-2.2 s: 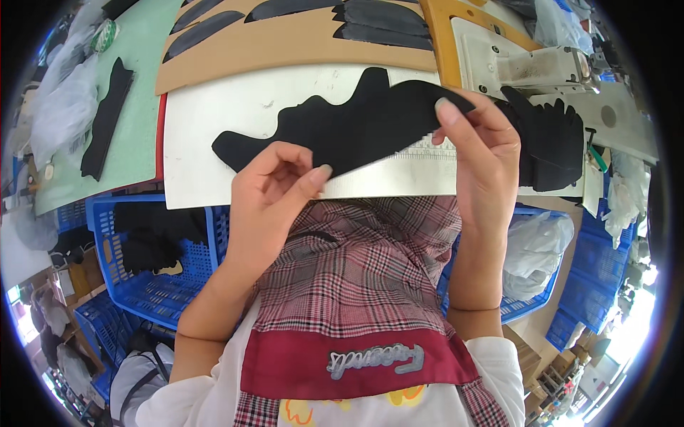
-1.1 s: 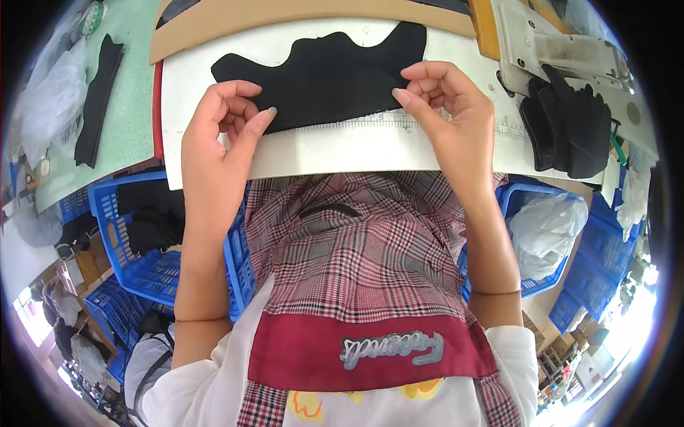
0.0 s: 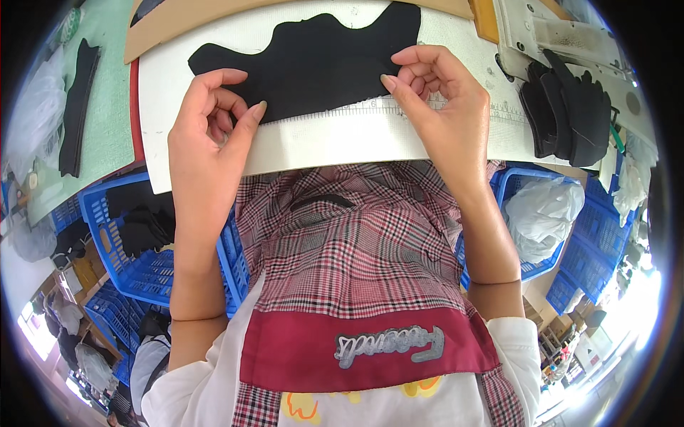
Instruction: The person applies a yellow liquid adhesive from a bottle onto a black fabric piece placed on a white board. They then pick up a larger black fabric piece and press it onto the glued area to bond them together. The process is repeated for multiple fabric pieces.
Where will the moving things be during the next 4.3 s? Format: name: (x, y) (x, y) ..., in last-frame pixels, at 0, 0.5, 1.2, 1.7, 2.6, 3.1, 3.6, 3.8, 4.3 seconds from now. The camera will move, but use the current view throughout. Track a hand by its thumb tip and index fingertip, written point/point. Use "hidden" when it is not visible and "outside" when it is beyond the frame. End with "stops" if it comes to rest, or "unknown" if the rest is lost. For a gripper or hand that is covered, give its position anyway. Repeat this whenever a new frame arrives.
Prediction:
large black fabric panel: (315, 62) (315, 62) (315, 62) (342, 61) (74, 108) stops
small curved black fabric piece: (323, 88) (322, 87) (318, 92) (346, 83) hidden hidden hidden hidden hidden
large black fabric panel: (585, 115) (585, 115) (585, 115) (585, 115) (429, 90) (305, 68) stops
left hand: (257, 109)/(246, 82) (257, 110)/(243, 80) (316, 189)/(259, 96) (337, 167)/(307, 76) (106, 85)/(86, 73) (162, 28)/(151, 21) (135, 21)/(126, 16) (130, 52)/(126, 39) (132, 83)/(128, 74)
right hand: (391, 82)/(398, 63) (391, 85)/(395, 68) (352, 118)/(364, 69) (526, 123)/(555, 105) (427, 150)/(422, 104) (188, 28)/outside outside outside (171, 55)/(168, 31)

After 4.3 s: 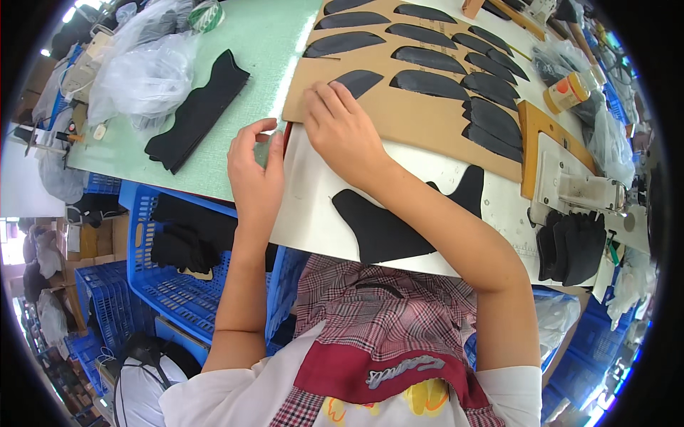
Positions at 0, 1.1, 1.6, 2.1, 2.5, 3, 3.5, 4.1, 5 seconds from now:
large black fabric panel: (401, 227) (401, 227) (401, 227) (401, 227) (401, 227) (401, 227) (401, 227) (401, 227) (417, 194)
small curved black fabric piece: (353, 85) (443, 224) (438, 233) (414, 218) (413, 218) (413, 219) (414, 219) (424, 220) (437, 220)
left hand: (277, 134)/(271, 122) (394, 231)/(390, 229) (374, 231)/(373, 215) (365, 214)/(365, 192) (364, 214)/(367, 190) (364, 213)/(368, 187) (365, 214)/(368, 186) (414, 240)/(420, 194) (394, 265)/(408, 202)
right hand: (311, 129)/(317, 106) (471, 222)/(479, 200) (476, 236)/(479, 227) (449, 223)/(459, 200) (449, 222)/(458, 200) (448, 223)/(458, 203) (448, 224)/(458, 204) (448, 226)/(453, 220) (536, 256)/(562, 244)

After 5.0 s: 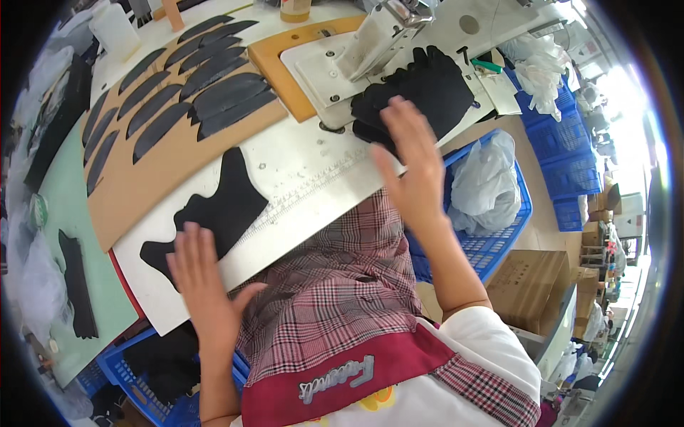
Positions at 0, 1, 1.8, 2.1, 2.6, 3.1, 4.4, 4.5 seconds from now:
large black fabric panel: (214, 219) (76, 285) stops
large black fabric panel: (427, 91) (242, 225) (223, 222) stops
small curved black fabric piece: (160, 128) (160, 128) (140, 127) (175, 167) (234, 204) (241, 234) stops
left hand: (253, 282)/(203, 236) (108, 281)/(85, 266) (202, 244)/(174, 219) (151, 225)/(180, 202) (200, 243)/(197, 242) (208, 275)/(199, 269) (214, 267)/(195, 258) (214, 267)/(195, 258)
right hand: (369, 157)/(384, 119) (202, 280)/(211, 234) (132, 107)/(138, 106) (179, 126)/(176, 123) (254, 168)/(250, 153) (277, 207)/(272, 192) (276, 204)/(266, 187) (276, 204)/(266, 187)

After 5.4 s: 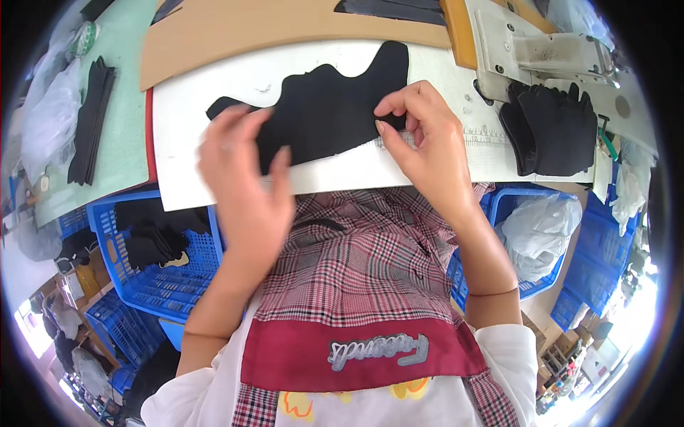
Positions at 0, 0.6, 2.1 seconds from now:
large black fabric panel: (563, 129) (563, 129) (334, 113)
left hand: (292, 152)/(280, 111) (320, 207)/(275, 133) (170, 12)/(156, 28)
right hand: (389, 128)/(388, 111) (291, 210)/(296, 138) (273, 212)/(283, 124)

